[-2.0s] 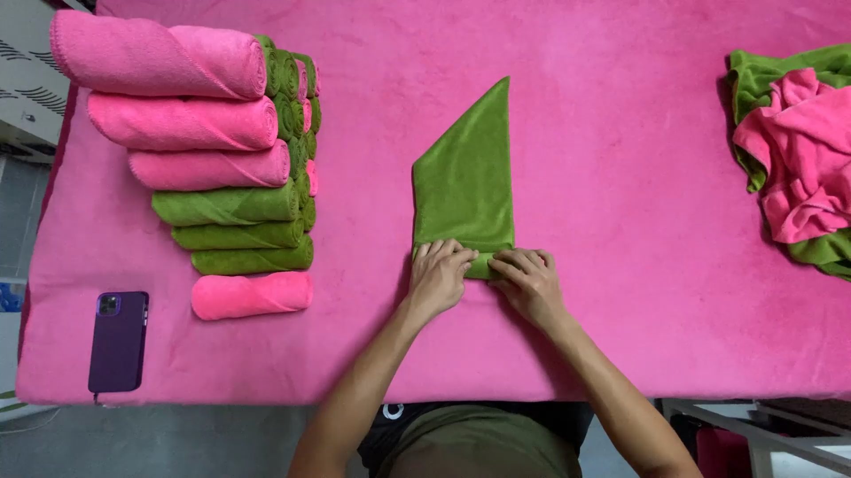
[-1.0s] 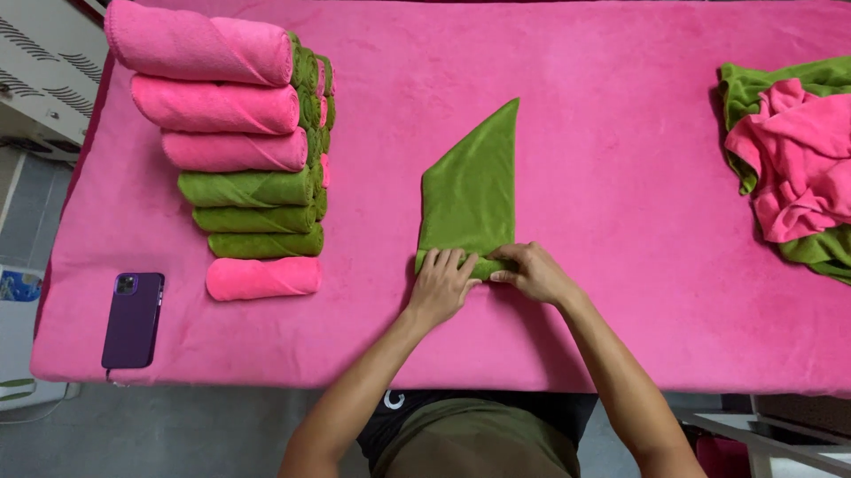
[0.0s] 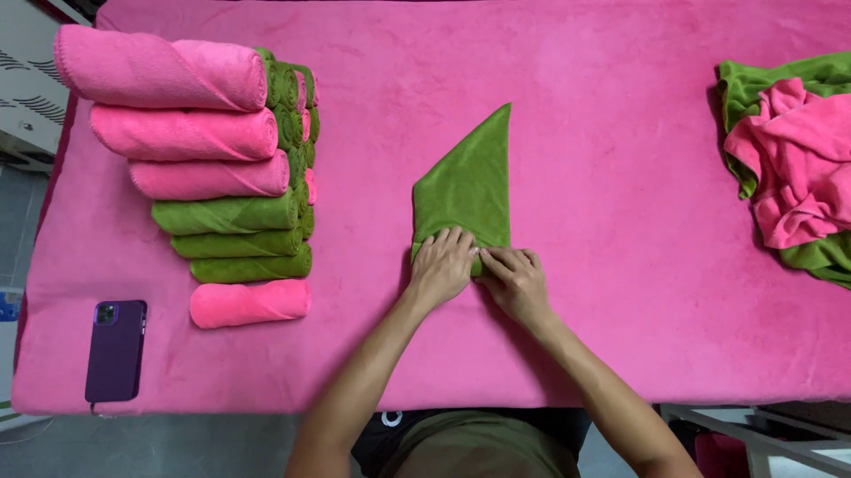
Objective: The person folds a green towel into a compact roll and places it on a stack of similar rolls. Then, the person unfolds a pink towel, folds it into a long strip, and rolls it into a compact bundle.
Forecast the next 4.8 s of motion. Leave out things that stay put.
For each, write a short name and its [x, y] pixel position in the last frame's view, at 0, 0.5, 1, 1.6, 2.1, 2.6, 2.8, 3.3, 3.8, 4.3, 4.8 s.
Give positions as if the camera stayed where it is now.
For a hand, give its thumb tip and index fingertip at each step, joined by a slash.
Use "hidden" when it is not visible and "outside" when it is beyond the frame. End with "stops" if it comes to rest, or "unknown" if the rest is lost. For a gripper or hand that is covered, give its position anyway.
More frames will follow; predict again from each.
green towel: [464, 206] [462, 221] [460, 226] [460, 224] [456, 222] [456, 221] [463, 217] [475, 206] [463, 209] [464, 236] [476, 223]
left hand: [475, 250]/[468, 251] [475, 259]/[468, 260] [476, 264]/[469, 265] [472, 261]/[468, 259] [474, 255]/[467, 252] [474, 251]/[465, 259] [473, 241]/[464, 241] [468, 218]/[456, 184] [472, 259]/[470, 237] [464, 267]/[459, 262] [469, 230]/[463, 231]
right hand: [481, 278]/[480, 254] [448, 217]/[436, 218] [417, 229]/[417, 218] [407, 205]/[401, 205] [401, 198]/[399, 191] [408, 192]/[404, 182] [428, 179]/[426, 163] [479, 274]/[473, 247] [476, 262]/[471, 240] [467, 287]/[459, 269] [480, 286]/[481, 255]

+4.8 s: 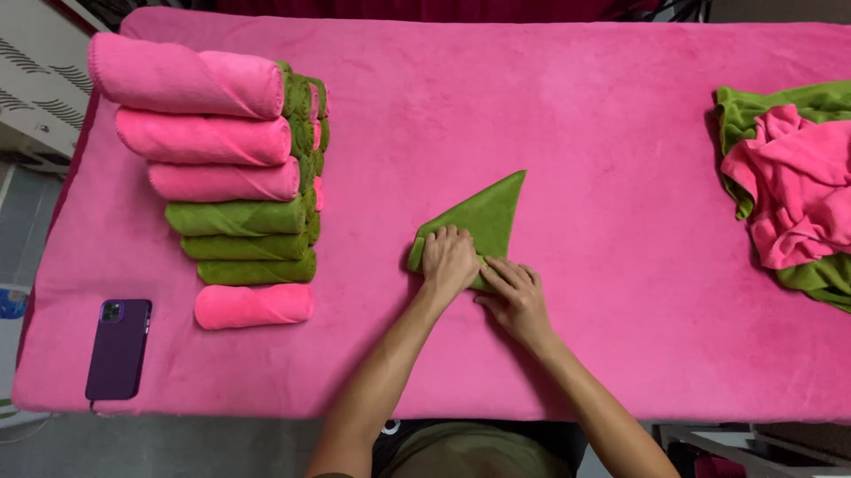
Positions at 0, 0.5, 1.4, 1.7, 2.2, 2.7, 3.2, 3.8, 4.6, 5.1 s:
green towel: [476, 236] [474, 234] [466, 263] [469, 265] [469, 266] [458, 267] [459, 271] [467, 263] stops
left hand: [470, 243]/[464, 244] [477, 262]/[475, 251] [471, 277]/[460, 279] [468, 275]/[460, 278] [484, 263]/[482, 221] [476, 273]/[490, 266] [483, 315]/[496, 314] [491, 302]/[489, 298] [496, 306]/[492, 304] [494, 293]/[486, 292]
right hand: [479, 298]/[480, 268] [480, 280]/[479, 255] [508, 254]/[515, 239] [518, 246]/[521, 241] [527, 258]/[530, 253] [491, 313]/[532, 251] [473, 302]/[491, 265] [499, 274]/[505, 271] [512, 278]/[515, 273] [504, 297]/[511, 293]

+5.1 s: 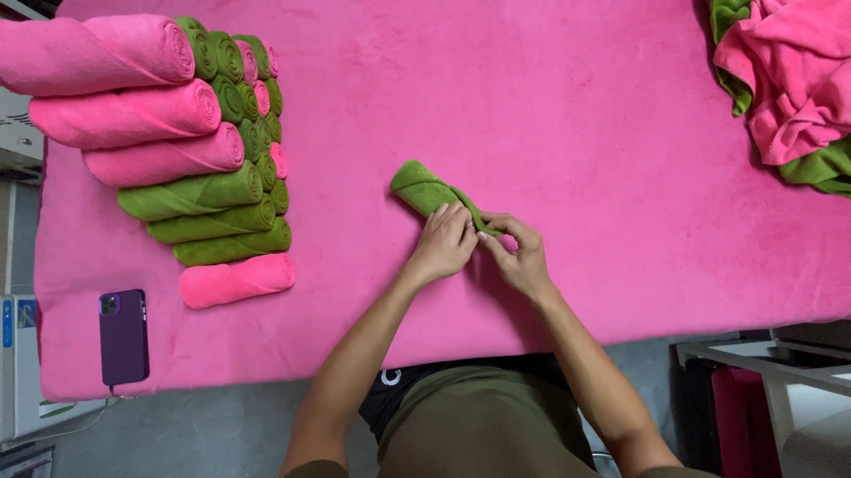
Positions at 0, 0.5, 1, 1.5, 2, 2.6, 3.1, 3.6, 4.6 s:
left hand: [472, 232]/[465, 232] [469, 228]/[464, 231] [475, 231]/[468, 228] [467, 231]/[459, 231] [462, 224]/[468, 213] [461, 209]/[468, 206] [451, 224]/[465, 191] [452, 226]/[465, 186] [455, 246]/[449, 249]
right hand: [478, 234]/[484, 229] [472, 234]/[473, 228] [470, 220]/[480, 214] [470, 229]/[481, 206] [460, 235]/[479, 198] [454, 235]/[482, 190] [459, 214]/[455, 206] [460, 217]/[456, 203] [464, 231]/[450, 207]

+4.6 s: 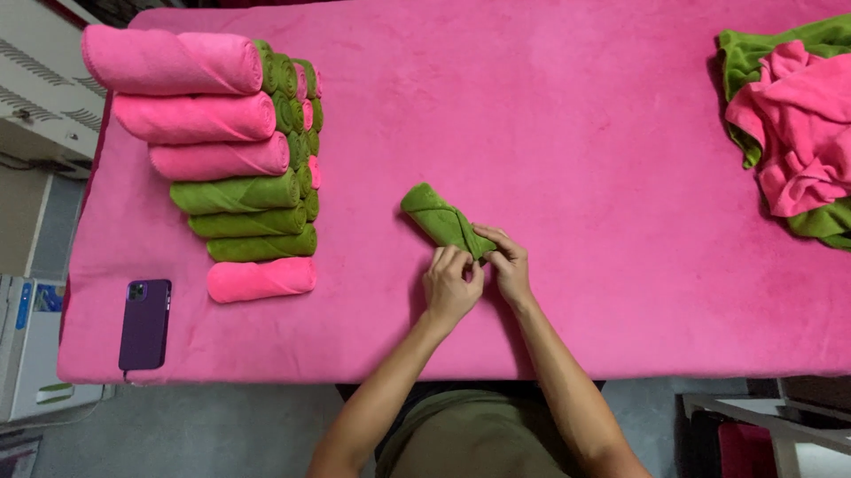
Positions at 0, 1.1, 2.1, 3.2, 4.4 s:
green towel: [447, 223] [469, 245] [483, 249] [495, 276] [267, 247]
left hand: [474, 267]/[468, 268] [433, 226]/[431, 228] [473, 269]/[424, 217] [476, 308]/[459, 219] [243, 280]/[249, 232]
right hand: [484, 252]/[473, 228] [495, 232]/[494, 220] [519, 227]/[501, 226] [488, 313]/[484, 249] [476, 282]/[456, 264]

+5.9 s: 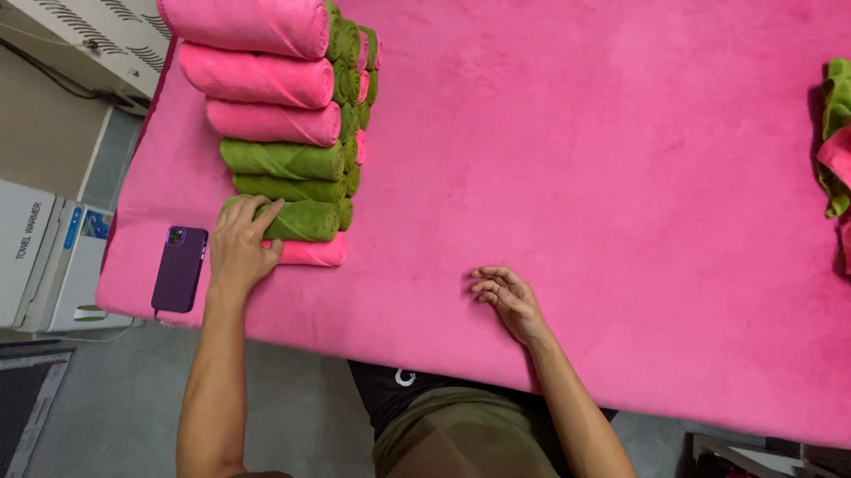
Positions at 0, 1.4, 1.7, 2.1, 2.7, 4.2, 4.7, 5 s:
pink towel: [839, 166] outside outside outside [607, 249] [498, 326] [501, 361] [588, 422]
left hand: [276, 241]/[281, 204] [475, 275]/[470, 246] [474, 274]/[470, 246] [480, 276]/[475, 248] [473, 298]/[480, 271] [358, 329]/[373, 302] [266, 342]/[261, 336] [303, 369]/[299, 336]
right hand: [499, 289]/[483, 269] outside outside outside [414, 357]/[430, 359] [698, 275]/[694, 256] unknown

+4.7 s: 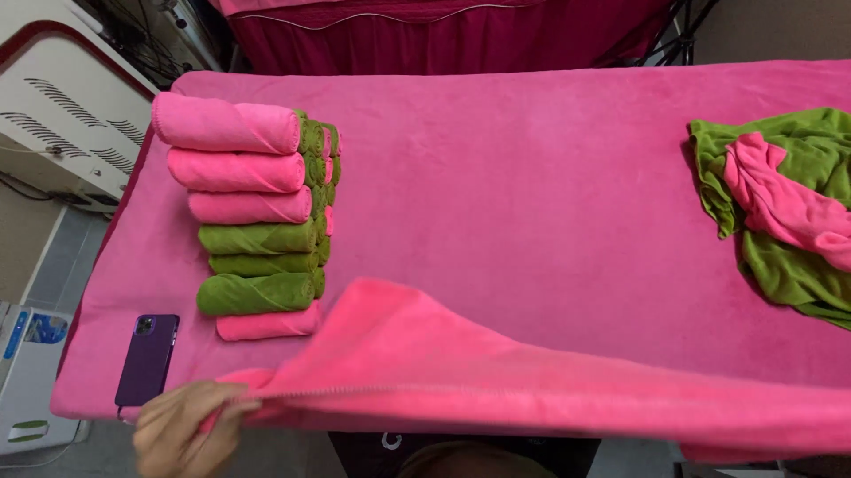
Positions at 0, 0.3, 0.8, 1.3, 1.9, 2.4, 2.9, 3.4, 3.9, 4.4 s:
pink towel: [465, 378] [539, 422] [552, 135] [522, 186] [507, 207] [512, 213] [516, 243] stops
left hand: [253, 398]/[248, 392] [289, 422]/[283, 390] [296, 96]/[295, 86] [376, 213]/[378, 217] [355, 265]/[358, 255] [347, 280]/[346, 274] [340, 326]/[340, 330] [366, 310]/[365, 294] [378, 192]/[368, 176] [377, 190]/[370, 180]

